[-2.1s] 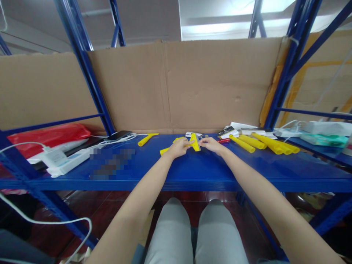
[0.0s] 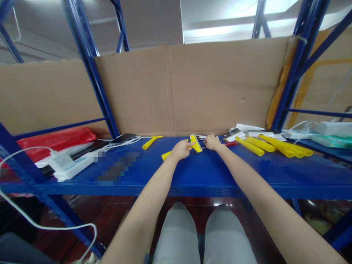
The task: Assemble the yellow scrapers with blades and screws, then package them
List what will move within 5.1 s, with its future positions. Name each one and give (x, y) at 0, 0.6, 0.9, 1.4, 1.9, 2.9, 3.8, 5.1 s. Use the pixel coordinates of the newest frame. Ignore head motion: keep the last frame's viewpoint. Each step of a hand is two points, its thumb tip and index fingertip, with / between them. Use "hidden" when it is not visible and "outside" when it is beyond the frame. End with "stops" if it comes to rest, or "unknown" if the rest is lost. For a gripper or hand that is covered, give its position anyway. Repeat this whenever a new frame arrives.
right hand: (206, 143)/(203, 144) (203, 137)/(201, 138) (198, 139)/(196, 141) (201, 142)/(195, 144) (201, 141)/(194, 140) (197, 141)/(195, 136) (212, 142)/(207, 139) (209, 143)/(204, 143)

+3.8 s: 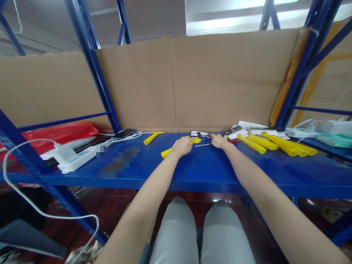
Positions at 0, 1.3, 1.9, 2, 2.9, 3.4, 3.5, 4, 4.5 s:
yellow scraper: (181, 147) (181, 147) (181, 147) (181, 147) (181, 147) (184, 139) (185, 142) (185, 153) (185, 153)
small screw: hidden hidden hidden hidden (209, 139) (208, 131) (206, 130) (198, 139) (197, 139)
left hand: (191, 144)/(195, 137) (190, 144)/(196, 138) (190, 144)/(195, 138) (190, 144)/(195, 138) (191, 144)/(195, 137) (192, 129)/(191, 132) (191, 132)/(190, 132) (195, 147)/(196, 144) (194, 146)/(197, 144)
right hand: (213, 139)/(208, 136) (210, 140)/(205, 140) (210, 140)/(207, 140) (211, 141)/(207, 141) (212, 140)/(208, 139) (209, 132)/(206, 131) (207, 132)/(205, 131) (200, 140)/(198, 138) (198, 141)/(196, 140)

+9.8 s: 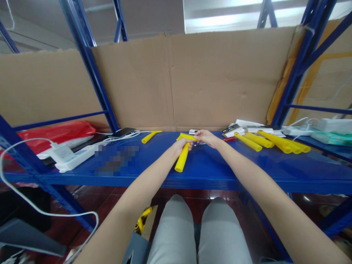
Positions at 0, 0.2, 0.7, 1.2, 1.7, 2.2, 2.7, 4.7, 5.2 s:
left hand: (192, 141)/(194, 139) (192, 141)/(194, 139) (192, 140)/(193, 138) (193, 141)/(194, 139) (194, 141)/(193, 140) (193, 141)/(194, 139) (192, 139)/(193, 137) (185, 136)/(185, 133) (185, 136)/(185, 133)
right hand: (193, 138)/(195, 135) (193, 138)/(196, 134) (194, 135)/(197, 136) (195, 136)/(195, 138) (195, 137)/(197, 138) (196, 135)/(196, 137) (195, 134)/(194, 137) (219, 137)/(218, 131) unknown

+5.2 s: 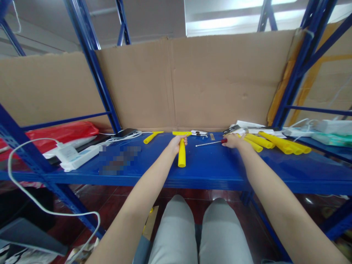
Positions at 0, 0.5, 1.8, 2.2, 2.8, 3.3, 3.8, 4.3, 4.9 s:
yellow scraper: (182, 147) (182, 148) (182, 148) (181, 146) (170, 137) (166, 139) stops
red-handled screwdriver: hidden hidden (213, 132) (211, 132) (207, 129) (202, 130) stops
left hand: (186, 136)/(186, 134) (186, 137)/(186, 134) (187, 139)/(188, 136) (186, 136)/(187, 137) (179, 128)/(180, 127) (174, 128)/(175, 121) (173, 126)/(174, 120) stops

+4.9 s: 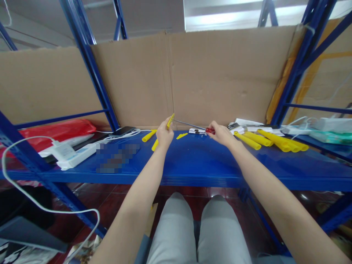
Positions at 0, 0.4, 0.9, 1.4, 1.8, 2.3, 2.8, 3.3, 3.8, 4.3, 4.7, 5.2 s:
red-handled screwdriver: (199, 128) (199, 127) (200, 127) (199, 128) (199, 127) (198, 127) (198, 128) (198, 129) (197, 134) stops
right hand: (207, 132)/(207, 130) (206, 132)/(206, 131) (206, 131)/(207, 131) (206, 132)/(207, 131) (208, 131)/(208, 129) (206, 132)/(207, 129) (205, 131)/(206, 130) (204, 133)/(206, 133) (201, 140)/(206, 138) stops

